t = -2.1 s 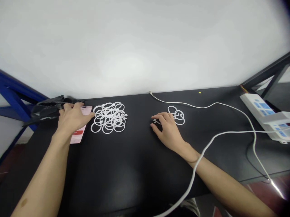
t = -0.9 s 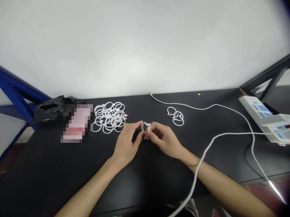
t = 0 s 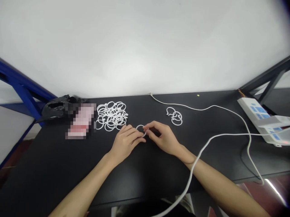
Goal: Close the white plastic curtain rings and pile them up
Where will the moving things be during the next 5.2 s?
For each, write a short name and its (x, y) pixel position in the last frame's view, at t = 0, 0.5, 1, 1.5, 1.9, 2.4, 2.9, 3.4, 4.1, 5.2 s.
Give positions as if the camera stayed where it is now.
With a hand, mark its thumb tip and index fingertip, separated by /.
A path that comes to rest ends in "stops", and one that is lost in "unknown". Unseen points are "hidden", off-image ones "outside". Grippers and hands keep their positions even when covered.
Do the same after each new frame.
white plastic curtain ring: (141, 131) (142, 129) (123, 114) hidden hidden hidden hidden hidden hidden hidden
white plastic curtain ring: (171, 112) (171, 112) (171, 112) (170, 112) (143, 125) (140, 127) (111, 110) hidden hidden hidden
white plastic curtain ring: (177, 121) (177, 121) (177, 121) (177, 121) (177, 121) (177, 121) hidden hidden (139, 127) (136, 134)
white plastic curtain ring: (177, 116) (177, 116) (177, 116) (177, 116) (177, 116) (177, 116) (165, 117) (152, 119) (143, 124) (150, 121)
left hand: (145, 137)/(143, 138) (141, 135)/(144, 134) (122, 118)/(124, 115) (112, 109)/(112, 106) (140, 130)/(144, 124) (141, 133)/(143, 131) (117, 112)/(119, 111) (115, 115)/(117, 111) (140, 133)/(143, 132) (135, 128)/(138, 126)
right hand: (147, 130)/(144, 129) (149, 128)/(145, 127) (159, 116)/(160, 110) (167, 115)/(169, 113) (151, 126)/(147, 125) (147, 128)/(145, 127) (162, 116)/(165, 110) (155, 125)/(149, 117) (147, 130)/(144, 124) (152, 126)/(149, 122)

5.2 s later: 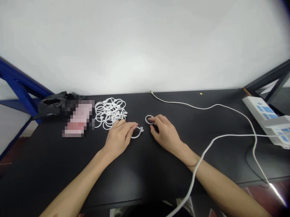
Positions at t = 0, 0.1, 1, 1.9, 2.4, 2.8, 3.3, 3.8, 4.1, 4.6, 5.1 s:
white plastic curtain ring: (135, 133) (136, 133) (138, 132) (137, 134) (136, 133) (123, 121) hidden hidden hidden hidden hidden
white plastic curtain ring: (150, 119) (149, 121) (150, 121) (150, 121) (150, 121) (150, 121) (150, 121) (142, 123) (140, 126) (138, 135) (136, 136)
left hand: (134, 127)/(137, 125) (134, 127)/(137, 125) (144, 137)/(142, 124) (142, 136)/(142, 129) (141, 135)/(141, 128) (127, 122)/(126, 116) (110, 114)/(104, 107) (131, 127)/(135, 120) (136, 131)/(137, 129) (142, 139)/(141, 126) (141, 138)/(142, 129)
right hand: (153, 125)/(149, 121) (152, 126)/(147, 122) (146, 133)/(141, 130) (146, 132)/(141, 132) (145, 132)/(142, 126) (149, 127)/(146, 123) (151, 126)/(152, 123) (147, 129)/(144, 128) (146, 130)/(144, 126) (145, 135)/(142, 133) (144, 136)/(142, 136)

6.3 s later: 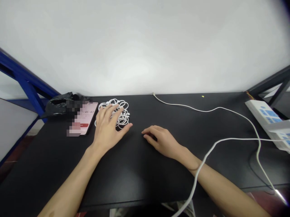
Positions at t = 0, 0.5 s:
left hand: (129, 122)/(125, 109) (144, 140)/(147, 129)

